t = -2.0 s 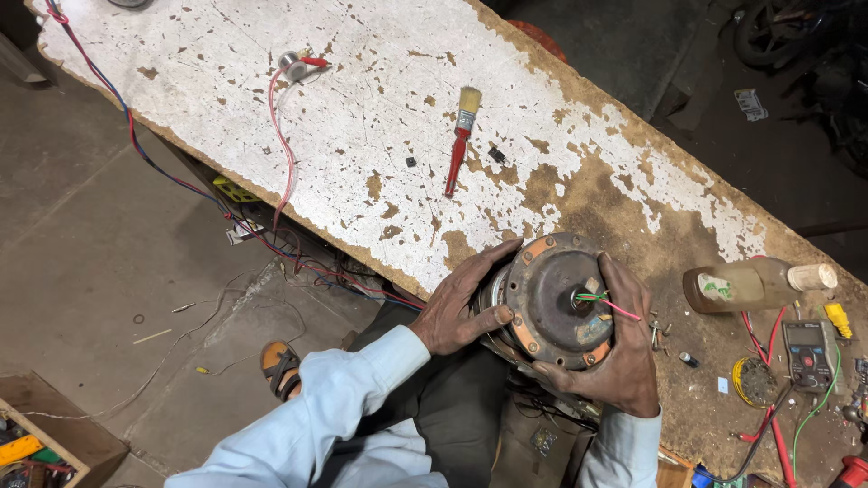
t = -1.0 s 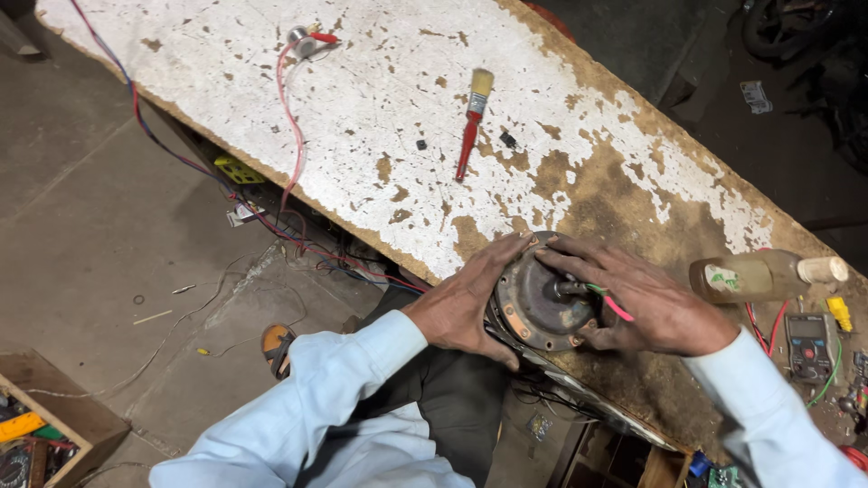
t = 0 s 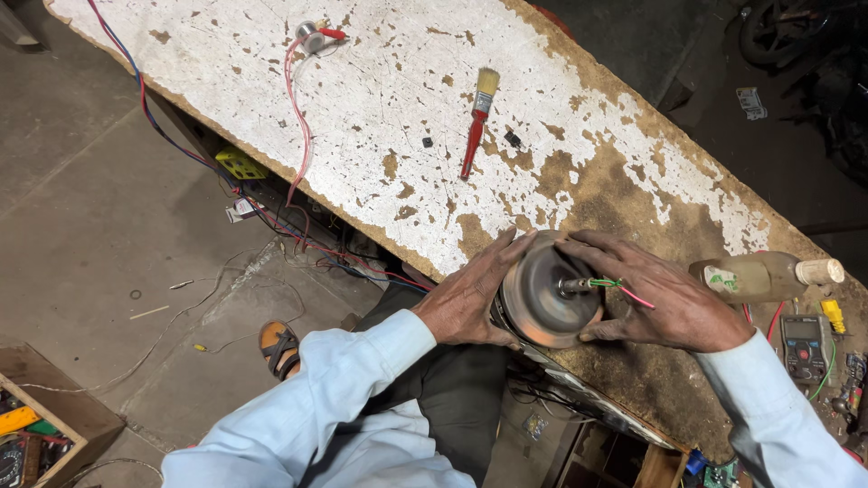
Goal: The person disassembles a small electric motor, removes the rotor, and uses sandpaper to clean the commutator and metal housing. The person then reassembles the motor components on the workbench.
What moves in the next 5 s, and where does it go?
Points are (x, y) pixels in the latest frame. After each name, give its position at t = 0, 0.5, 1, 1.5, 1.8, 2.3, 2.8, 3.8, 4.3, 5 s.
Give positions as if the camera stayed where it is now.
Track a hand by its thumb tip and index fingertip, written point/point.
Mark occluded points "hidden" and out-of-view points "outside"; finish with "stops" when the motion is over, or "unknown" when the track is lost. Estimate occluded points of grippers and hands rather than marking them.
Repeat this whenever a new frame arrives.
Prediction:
dark round motor cover with orange rim marks: (553, 289) (549, 291) (530, 317) (552, 299) (576, 311) (564, 289) (564, 289) (575, 291) (582, 291) (566, 301)
smartphone: hidden hidden hidden hidden (360, 317) (348, 359) hidden hidden hidden hidden
left hand: (515, 351)/(532, 238) outside/(609, 415) (413, 427)/(499, 360) (342, 341)/(410, 309) (325, 320)/(393, 291) (311, 393)/(407, 338) (336, 396)/(397, 340) (389, 428)/(405, 351) (613, 301)/(626, 241) (604, 307)/(584, 235)
right hand: (582, 348)/(561, 237) (577, 347)/(544, 237) (576, 307)/(502, 283) (531, 302)/(601, 289) (603, 351)/(544, 271) (602, 304)/(541, 257) (605, 285)/(546, 229) (640, 278)/(661, 254) (549, 320)/(599, 246) (539, 330)/(597, 252)

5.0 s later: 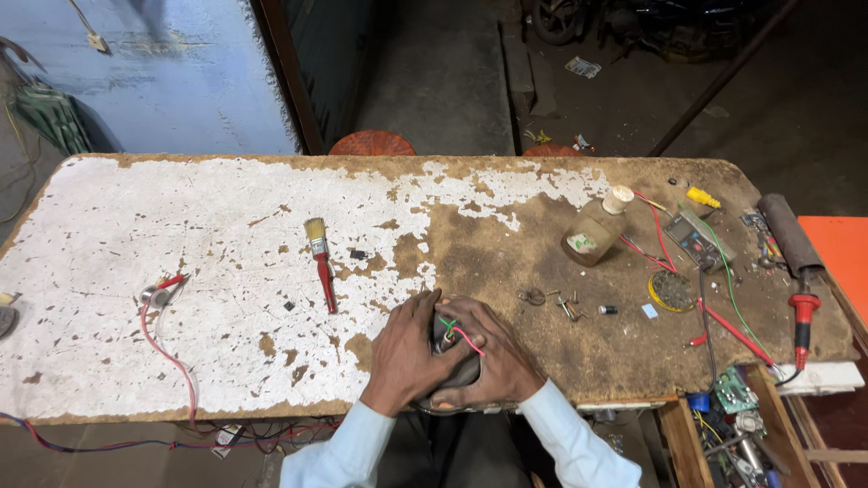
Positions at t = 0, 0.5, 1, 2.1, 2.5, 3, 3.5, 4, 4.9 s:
left hand: (477, 339)/(432, 288) (461, 330)/(426, 281) (456, 330)/(424, 280) (403, 335)/(396, 314) (399, 335)/(394, 309) (404, 354)/(394, 309) (449, 426)/(405, 312) (455, 415)/(404, 312) (460, 414)/(406, 318)
right hand: (434, 399)/(440, 300) (438, 394)/(441, 298) (471, 303)/(465, 281) (481, 309)/(475, 301) (484, 344)/(485, 289) (483, 356)/(490, 296) (467, 342)/(481, 303) (464, 325)/(455, 297) (459, 328)/(447, 288)

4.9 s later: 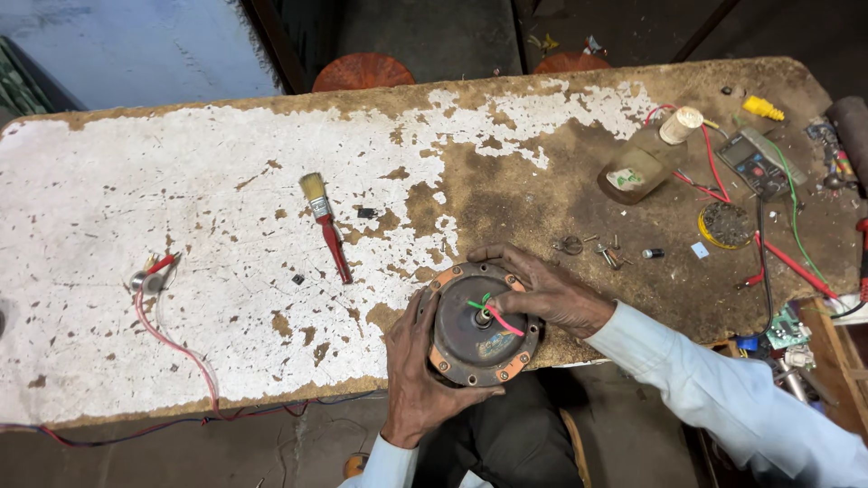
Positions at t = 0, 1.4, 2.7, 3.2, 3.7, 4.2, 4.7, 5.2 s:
dark round motor cover with orange rim marks: (481, 324) (469, 333) (459, 336) (450, 319) (443, 323) (468, 316) (473, 310) (468, 296)
left hand: (500, 395)/(430, 298) (493, 397)/(394, 304) (468, 393)/(397, 296) unknown
right hand: (495, 310)/(473, 257) (462, 338)/(465, 276) (446, 323)/(448, 278) (457, 280)/(445, 273) (462, 306)/(464, 284) (481, 291)/(490, 267) (487, 289)/(498, 257) (498, 274)/(487, 233)

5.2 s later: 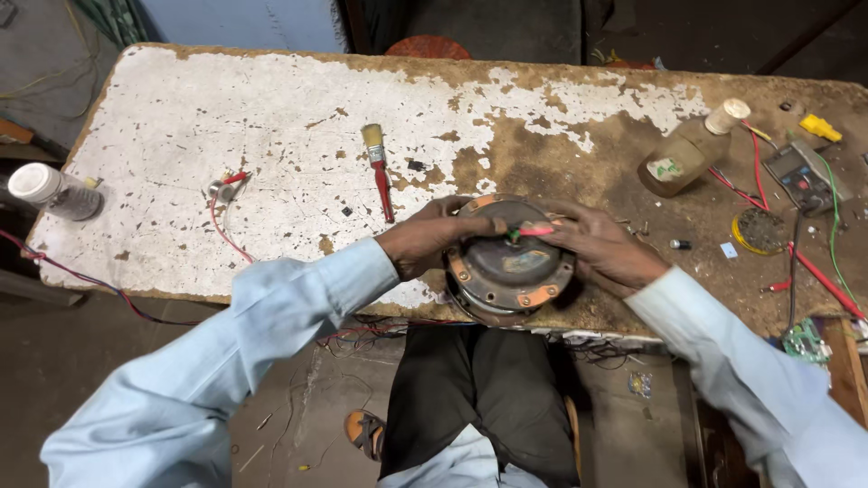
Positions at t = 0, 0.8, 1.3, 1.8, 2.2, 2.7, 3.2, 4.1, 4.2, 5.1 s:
dark round motor cover with orange rim marks: (510, 253) (551, 160) (529, 184) stops
round metal motor housing bowl: (502, 282) (505, 270) (501, 269) (492, 267) (499, 264) (500, 270) (507, 263) (486, 261) stops
wound stator with shaft and wires: hidden (499, 263) (492, 257) (484, 257) (485, 244) (602, 262) (594, 245) (587, 247) stops
large red sandpaper sheet with green back: hidden hidden hidden hidden hidden hidden hidden (478, 112) (483, 112) (535, 307)
left hand: (499, 233)/(483, 212) (513, 324)/(466, 225) (514, 321)/(474, 229) (511, 318)/(482, 229) (510, 314)/(479, 223) (521, 329)/(502, 214) (519, 311)/(500, 224) (473, 164)/(442, 127) (490, 149)/(446, 114) (504, 340)/(509, 329)
right hand: (542, 236)/(536, 205) (564, 203)/(544, 179) (514, 262)/(514, 233) (515, 210)/(508, 259) (566, 239)/(554, 260) (706, 221)/(662, 253) (640, 223)/(616, 240) (700, 304)/(712, 294) (706, 299)/(716, 293) (620, 323)/(617, 299)

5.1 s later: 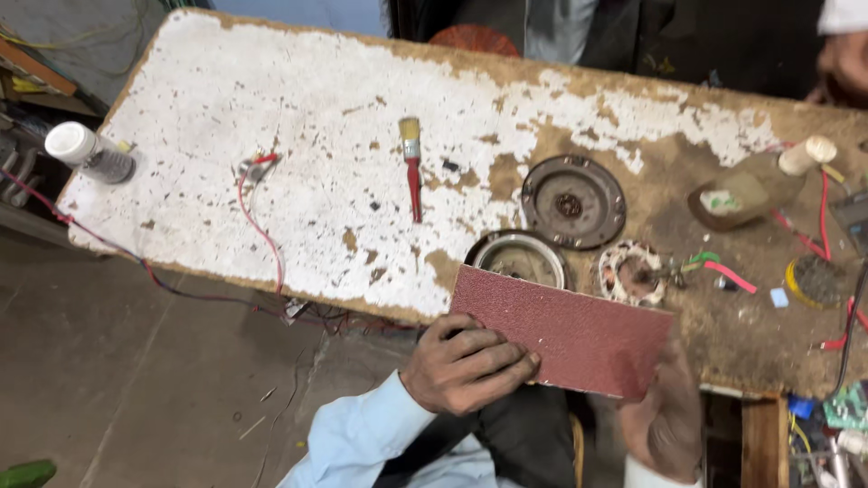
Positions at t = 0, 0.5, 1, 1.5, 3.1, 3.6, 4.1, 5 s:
large red sandpaper sheet with green back: (560, 333) (579, 412) (542, 429) (534, 428) (579, 423) outside (824, 464) (837, 457)
small red sandpaper piece with green back: hidden hidden hidden hidden (538, 364) (352, 248) (544, 373) (528, 313)
left hand: (525, 366)/(533, 357) (502, 361)/(509, 348) (528, 382)/(535, 371) (526, 389)/(519, 383) (532, 388)/(527, 379) (356, 272)/(362, 274) (518, 382)/(524, 380) (519, 339)/(476, 235)
right hand: (650, 360)/(648, 333) (644, 416)/(661, 388) (545, 413)/(555, 383) (533, 413)/(537, 395) (582, 437)/(581, 406) outside/(580, 485) (820, 371)/(836, 357) (522, 335)/(519, 294)

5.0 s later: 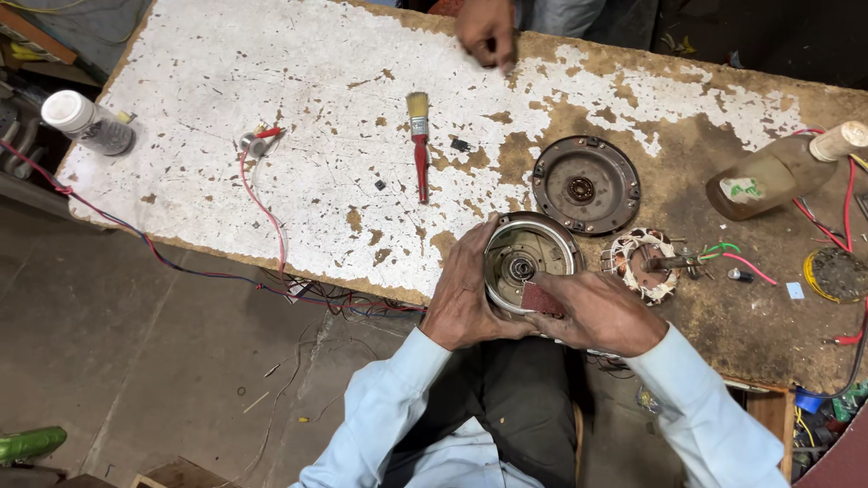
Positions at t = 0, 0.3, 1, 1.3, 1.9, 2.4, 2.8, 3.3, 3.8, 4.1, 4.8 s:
round metal motor housing bowl: (532, 264) (533, 264) (463, 239) (467, 224) stops
silver-green metal rotor ring: (530, 266) (532, 277) (601, 299) (539, 320) (563, 294) (570, 294) (564, 292) (560, 289) (544, 293) (534, 301) (551, 281)
small red sandpaper piece with green back: (542, 300) (549, 296) (674, 343) (565, 388) (591, 317) (590, 310) (587, 303) (553, 309) (519, 314) (498, 318) hidden
left hand: (533, 326)/(492, 218) (532, 324)/(497, 221) (478, 278)/(436, 212) (529, 338)/(527, 268) (548, 307)/(584, 245) (573, 318)/(599, 262) (558, 328)/(589, 268) (552, 327)/(592, 270) (535, 330)/(572, 270) (519, 331)/(540, 272) (551, 314)/(567, 277)
right hand: (536, 322)/(533, 279) (535, 315)/(534, 269) (641, 329)/(667, 325) (542, 371)/(557, 360) (579, 319)/(578, 302) (567, 340)/(565, 329) (566, 340)/(571, 340) (539, 339)/(539, 325) (539, 340)/(537, 325) (517, 347)/(516, 334) (533, 345)/(534, 334)

